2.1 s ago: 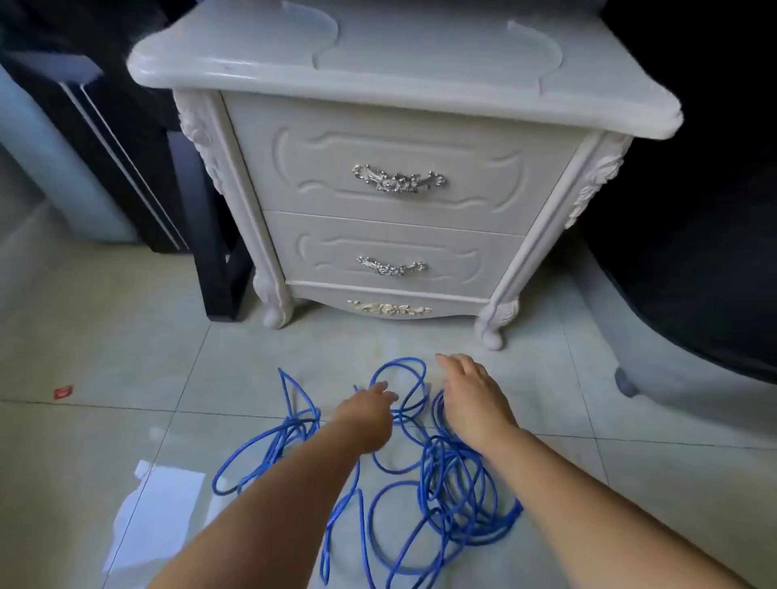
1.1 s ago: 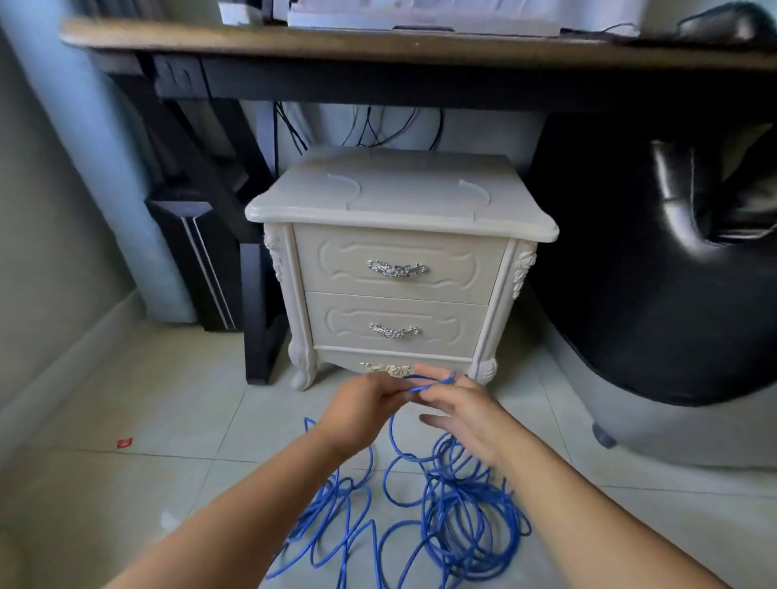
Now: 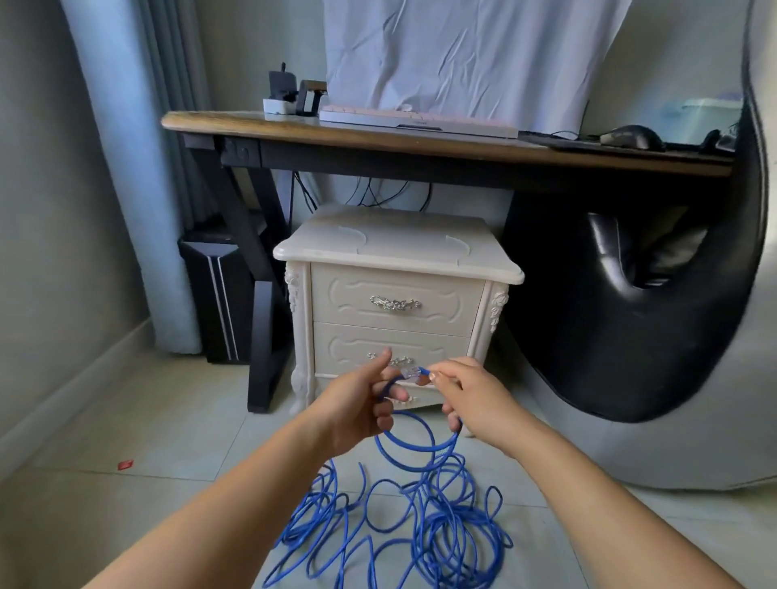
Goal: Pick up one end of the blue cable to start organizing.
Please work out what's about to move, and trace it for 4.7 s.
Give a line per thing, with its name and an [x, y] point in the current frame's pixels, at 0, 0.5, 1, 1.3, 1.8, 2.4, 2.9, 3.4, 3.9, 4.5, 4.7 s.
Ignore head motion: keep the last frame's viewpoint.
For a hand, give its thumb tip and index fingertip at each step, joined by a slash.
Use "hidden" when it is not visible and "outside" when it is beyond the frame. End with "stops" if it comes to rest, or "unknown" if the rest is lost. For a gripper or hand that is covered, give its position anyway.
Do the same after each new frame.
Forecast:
long blue network cable: [419, 474] [421, 437] [416, 399] [418, 434] [410, 412] [417, 412] [416, 405] [419, 424] [418, 415] [415, 432] [411, 438]
left hand: [399, 354]/[411, 377] [409, 355]/[406, 376] [382, 339]/[394, 350] [402, 348]/[410, 374] [370, 336]/[382, 348] [375, 324]/[377, 346] [369, 334]/[382, 342] [409, 341]/[408, 367] [404, 344]/[394, 362] [395, 354]/[411, 364] [409, 347]/[412, 374]
right hand: [434, 372]/[417, 376] [410, 365]/[418, 356] [432, 347]/[417, 349] [409, 350]/[403, 347] [424, 348]/[411, 355] [438, 327]/[408, 355] [427, 344]/[420, 345] [425, 363]/[412, 337] [421, 364]/[410, 352] [428, 356]/[417, 371] [418, 361]/[413, 375]

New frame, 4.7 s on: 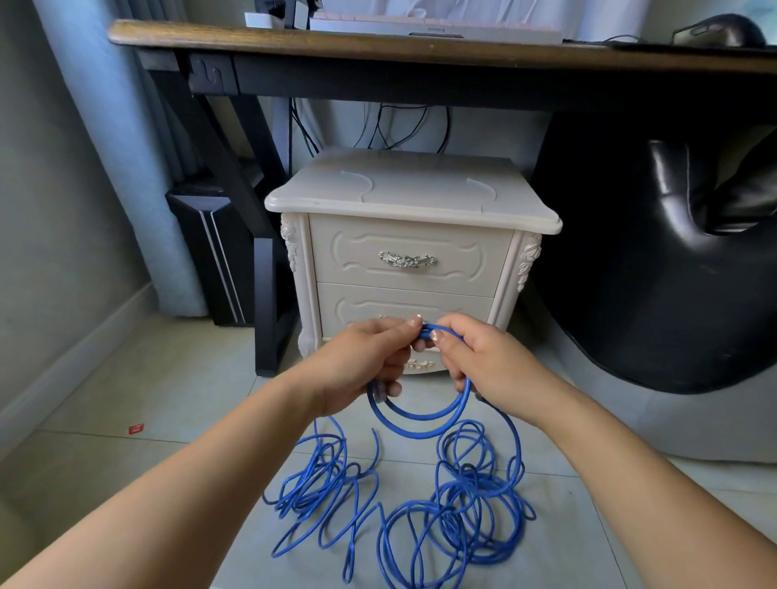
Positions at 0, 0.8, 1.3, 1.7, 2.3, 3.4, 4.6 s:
long blue network cable: [422, 435] [426, 388] [426, 422] [426, 391] [425, 387] [431, 432] [427, 411]
left hand: [421, 315]/[425, 347] [387, 287]/[401, 318] [429, 320]/[420, 348] [404, 296]/[392, 330] [391, 283]/[395, 309] [432, 307]/[418, 339] [399, 311]/[413, 341]
right hand: [433, 331]/[427, 348] [448, 319]/[441, 345] [431, 327]/[426, 348] [430, 380]/[430, 354] [428, 369]/[432, 343] [450, 339]/[429, 335] [447, 333]/[435, 338]

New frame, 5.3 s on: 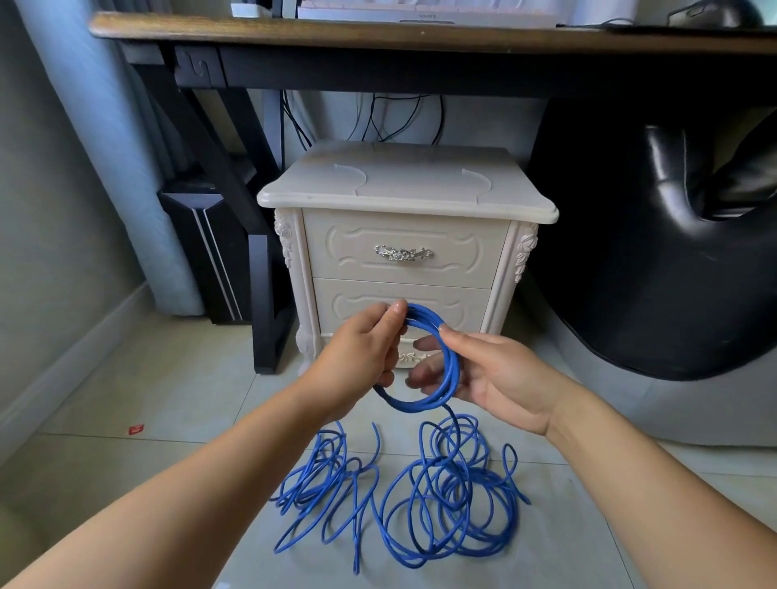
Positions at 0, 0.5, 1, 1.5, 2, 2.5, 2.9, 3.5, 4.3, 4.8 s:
long blue network cable: [425, 407] [430, 396] [424, 423] [410, 364] [418, 365] [431, 381] [432, 409] [415, 373] [420, 369] [424, 436]
left hand: [400, 299]/[398, 330] [405, 318]/[410, 331] [426, 312]/[417, 344] [366, 273]/[367, 304] [366, 288]/[385, 318] [399, 307]/[420, 322] [440, 306]/[428, 333] [384, 272]/[376, 298] [395, 286]/[405, 307] [421, 287]/[430, 334]
right hand: [435, 336]/[415, 349] [446, 303]/[435, 330] [420, 329]/[427, 339] [429, 334]/[429, 351] [448, 302]/[423, 326] [448, 296]/[456, 318] [444, 302]/[446, 320] [429, 347]/[428, 358] [452, 293]/[458, 309] [434, 317]/[431, 329]

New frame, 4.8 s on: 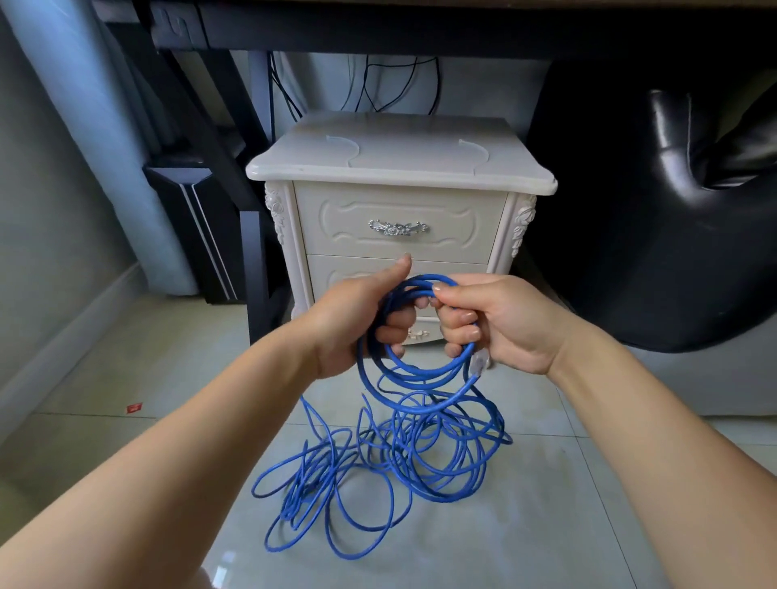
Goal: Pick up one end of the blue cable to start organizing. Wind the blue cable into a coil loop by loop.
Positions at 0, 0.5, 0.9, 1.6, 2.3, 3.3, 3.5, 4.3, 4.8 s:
long blue network cable: [419, 407] [404, 359] [401, 352] [418, 355] [432, 419] [403, 424] [405, 434] [393, 408] [406, 403]
left hand: [415, 257]/[424, 306] [364, 247]/[366, 277] [348, 241]/[365, 270] [368, 249]/[394, 270] [431, 331]/[422, 343] [421, 283]/[402, 300] [439, 318]/[416, 331] [346, 238]/[355, 262] [331, 237]/[349, 249]
right hand: [428, 289]/[425, 301] [436, 329]/[401, 319] [431, 283]/[410, 288] [431, 287]/[423, 286] [495, 264]/[492, 263] [425, 352]/[396, 336] [418, 351]/[383, 337] [468, 295]/[457, 316] [448, 278]/[423, 289]

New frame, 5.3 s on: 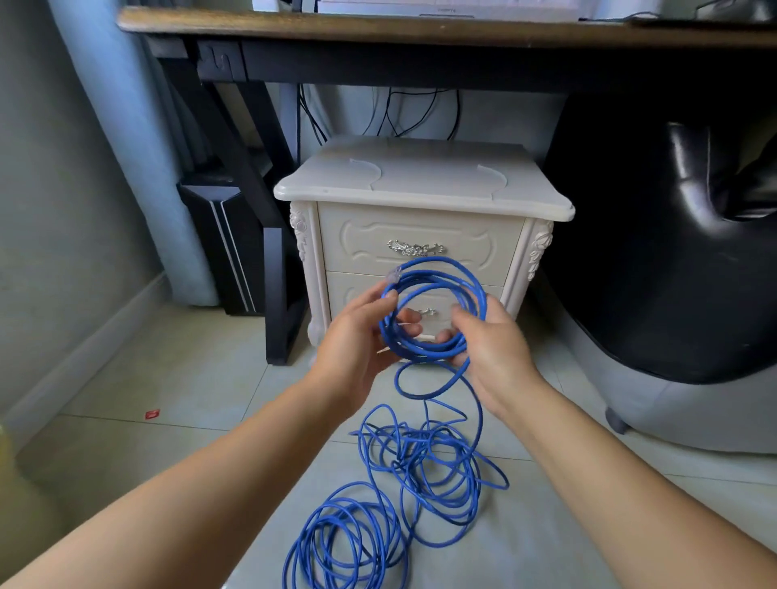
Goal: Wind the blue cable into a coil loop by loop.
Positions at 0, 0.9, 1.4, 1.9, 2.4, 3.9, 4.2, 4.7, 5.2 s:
long blue network cable: [425, 396] [428, 393] [439, 387] [439, 399] [427, 366] [416, 367] [421, 371] [423, 380] [436, 371]
left hand: [398, 292]/[410, 283] [410, 295]/[414, 301] [430, 302]/[421, 311] [438, 278]/[420, 317] [386, 263]/[396, 295] [365, 272]/[375, 302] [379, 279]/[390, 310] [377, 270]/[389, 304] [400, 282]/[418, 307]
right hand: [452, 308]/[448, 297] [430, 322]/[429, 308] [451, 288]/[453, 304] [442, 307]/[438, 290] [456, 294]/[440, 303] [442, 300]/[426, 303] [451, 286]/[426, 288] [438, 316]/[440, 317] [462, 285]/[461, 265]

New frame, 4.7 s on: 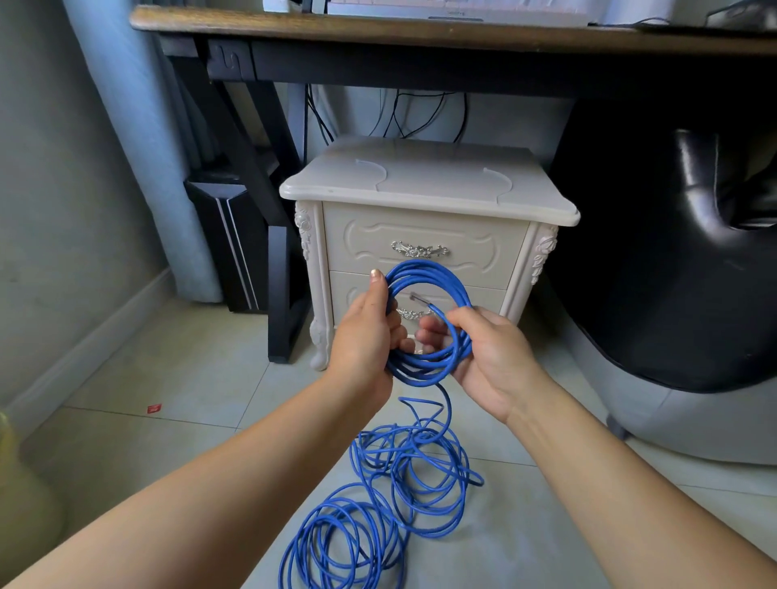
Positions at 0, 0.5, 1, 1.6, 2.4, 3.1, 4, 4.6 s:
long blue network cable: [422, 381] [436, 373] [432, 415] [416, 372] [426, 384] [422, 388] [430, 390] [422, 377]
left hand: [379, 271]/[391, 305] [402, 284]/[420, 309] [456, 331]/[438, 343] [400, 279]/[397, 299] [413, 304]/[415, 324] [418, 276]/[415, 308] [439, 305]/[431, 318] [421, 281]/[414, 306]
right hand: [439, 318]/[441, 319] [464, 287]/[463, 268] [456, 273]/[440, 298] [465, 286]/[458, 305] [459, 307]/[456, 320] [421, 343]/[422, 349] [447, 318]/[441, 319] [423, 338]/[430, 356]

